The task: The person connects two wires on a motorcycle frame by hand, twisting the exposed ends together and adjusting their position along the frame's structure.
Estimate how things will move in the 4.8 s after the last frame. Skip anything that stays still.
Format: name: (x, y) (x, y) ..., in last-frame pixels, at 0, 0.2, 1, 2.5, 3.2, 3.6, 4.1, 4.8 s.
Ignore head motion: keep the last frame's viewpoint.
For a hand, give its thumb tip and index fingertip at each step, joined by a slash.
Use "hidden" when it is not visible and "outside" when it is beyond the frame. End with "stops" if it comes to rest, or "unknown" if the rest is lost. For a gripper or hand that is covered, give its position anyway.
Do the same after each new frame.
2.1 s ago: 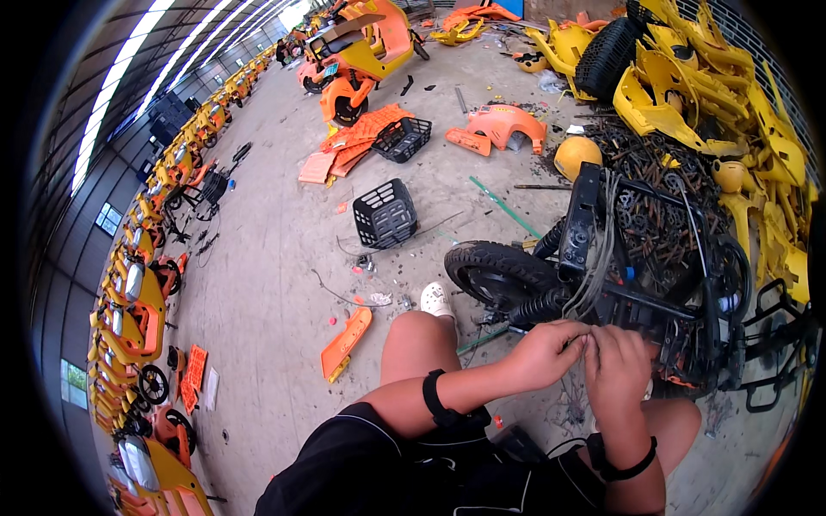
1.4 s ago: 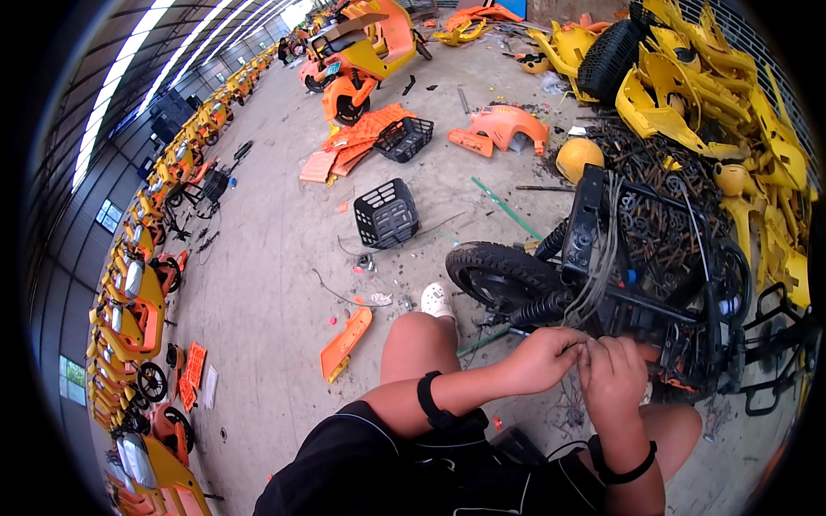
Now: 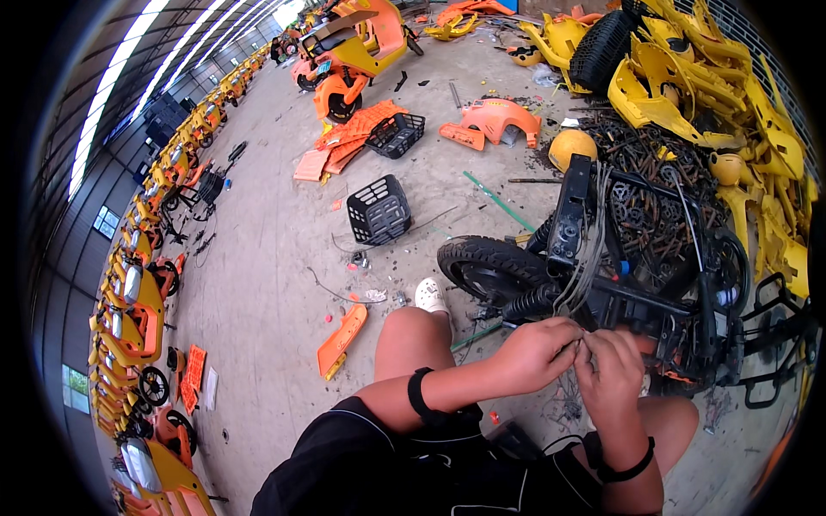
left hand: (571, 352)/(579, 338) (569, 352)/(578, 339) (565, 347)/(570, 338) (562, 336)/(569, 330) (566, 351)/(569, 343) (567, 358)/(573, 349) (563, 355)/(577, 346) (569, 335)/(579, 329)
right hand: (584, 346)/(590, 337) (582, 347)/(587, 337) (575, 343)/(580, 336) (574, 342)/(578, 325) (578, 348)/(582, 338) (582, 352)/(586, 346) (588, 347)/(593, 342) (604, 326)/(607, 326)

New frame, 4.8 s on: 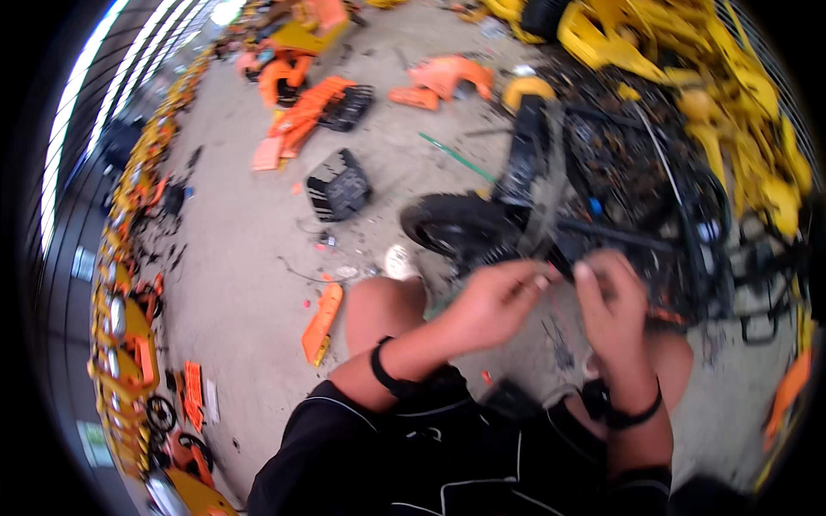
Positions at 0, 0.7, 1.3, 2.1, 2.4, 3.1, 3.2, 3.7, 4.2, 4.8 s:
left hand: (540, 285)/(551, 277) (530, 289)/(540, 290) (521, 297)/(530, 305) (540, 303)/(545, 286) (538, 301)/(545, 294) (537, 292)/(546, 279) (530, 288)/(538, 275) (536, 291)/(546, 277) (540, 307)/(546, 285) (542, 312)/(548, 296)
right hand: (578, 271)/(581, 271) (545, 290)/(537, 280) (559, 286)/(558, 282) (564, 281)/(566, 275) (560, 283)/(562, 277) (541, 283)/(539, 270) (551, 282)/(559, 258) (553, 292)/(558, 276) (556, 296)/(558, 290) (558, 303)/(561, 297)

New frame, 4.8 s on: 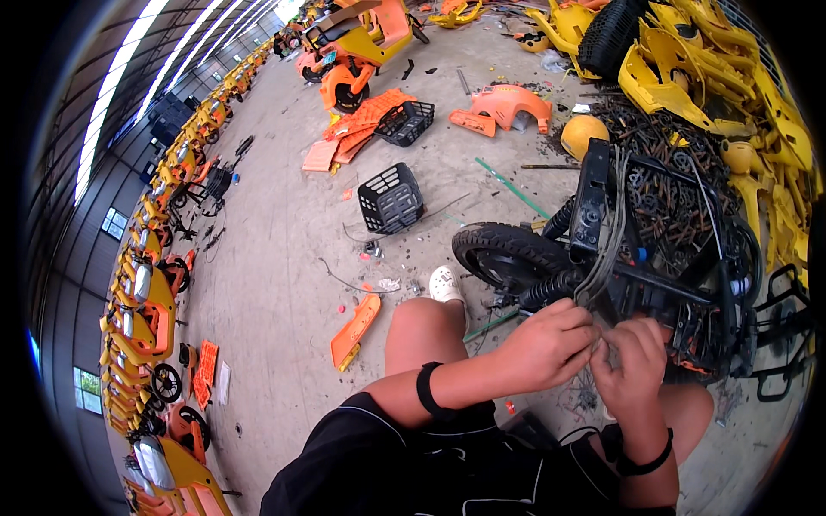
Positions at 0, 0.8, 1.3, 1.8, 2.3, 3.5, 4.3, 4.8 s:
thin red wire: hidden hidden hidden hidden hidden hidden (611, 337) (605, 318)
left hand: (589, 349)/(597, 335) (588, 354)/(596, 341) (589, 343)/(597, 327) (588, 345)/(597, 327) (589, 353)/(599, 337) (590, 347)/(599, 331) (591, 352)/(605, 337) (589, 325)/(598, 318)
right hand: (604, 342)/(609, 337) (609, 346)/(615, 338) (605, 336)/(610, 323) (607, 338)/(610, 328) (605, 345)/(612, 339) (610, 339)/(614, 334) (618, 339)/(626, 335) (617, 320)/(622, 321)

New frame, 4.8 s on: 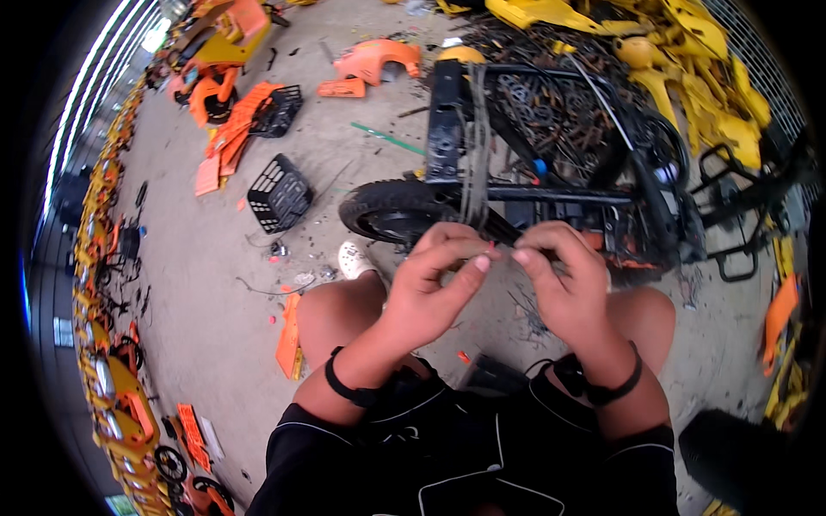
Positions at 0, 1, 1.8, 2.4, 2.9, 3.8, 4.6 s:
thin red wire: (503, 253) (470, 228) (449, 224) (464, 241) (522, 270) (515, 286) hidden
left hand: (486, 266)/(494, 256) (442, 232)/(460, 232) (393, 216)/(412, 216) (412, 227)/(431, 228) (498, 319)/(506, 333) (494, 327)/(501, 334) (502, 317)/(501, 316)
right hand: (518, 252)/(525, 251) (494, 233)/(484, 243) (493, 240)/(477, 246) (495, 265)/(486, 271) (553, 224)/(550, 222) (519, 259)/(515, 264) (495, 272)/(497, 272)

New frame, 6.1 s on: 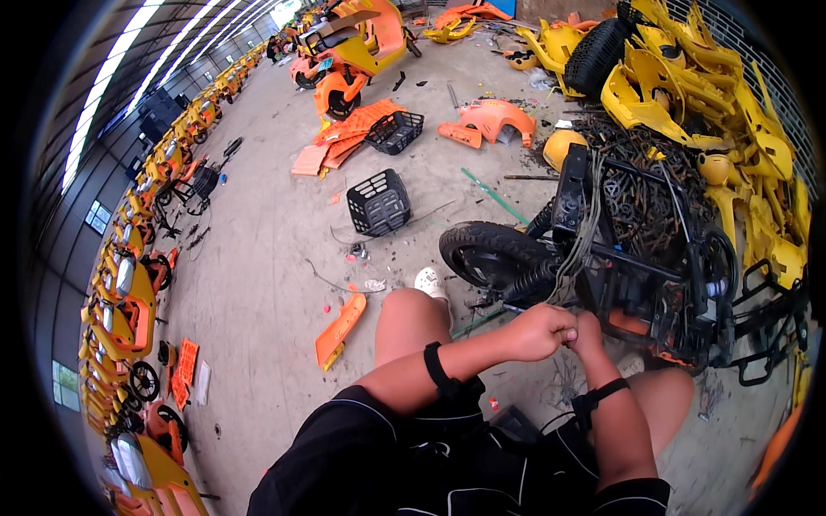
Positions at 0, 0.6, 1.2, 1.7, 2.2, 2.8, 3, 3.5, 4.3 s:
thin red wire: hidden hidden hidden (535, 293) (533, 281) (550, 271) (550, 265) (571, 262) hidden
left hand: (568, 335)/(569, 336) (570, 334)/(570, 336) (545, 273)/(549, 290) (474, 222)/(489, 231) (468, 210)/(484, 211) (472, 210)/(490, 213) (469, 210)/(488, 213) (499, 229)/(512, 244) (558, 284)/(566, 293)
right hand: (562, 330)/(572, 326) (561, 334)/(570, 335) (580, 332)/(577, 337) (569, 328)/(556, 308) (575, 322)/(555, 282) (590, 302)/(585, 277) (591, 296)/(590, 271) (625, 285)/(629, 275) (565, 316)/(570, 288)

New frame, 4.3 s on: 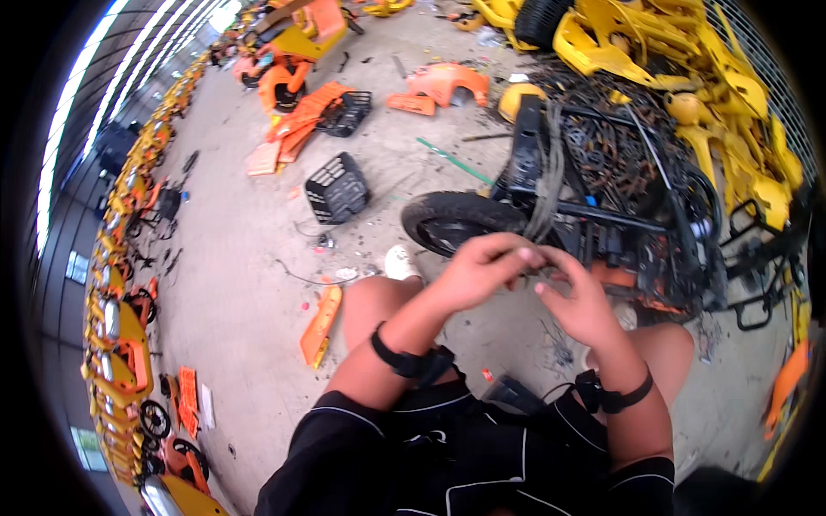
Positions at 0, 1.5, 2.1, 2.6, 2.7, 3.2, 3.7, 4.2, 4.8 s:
left hand: (525, 254)/(536, 261) (545, 266)/(550, 273) (541, 268)/(546, 269) (523, 267)/(532, 271) (526, 271)/(535, 278) (556, 295)/(567, 303) (574, 263)/(582, 262) (566, 260)/(568, 256) (554, 263)/(555, 253)
right hand: (540, 285)/(541, 254) (557, 271)/(552, 263) (557, 265)/(555, 257) (558, 266)/(554, 259) (555, 268)/(551, 260) (554, 280)/(550, 272) (560, 275)/(558, 266) (554, 282)/(555, 260) (567, 259)/(567, 249)

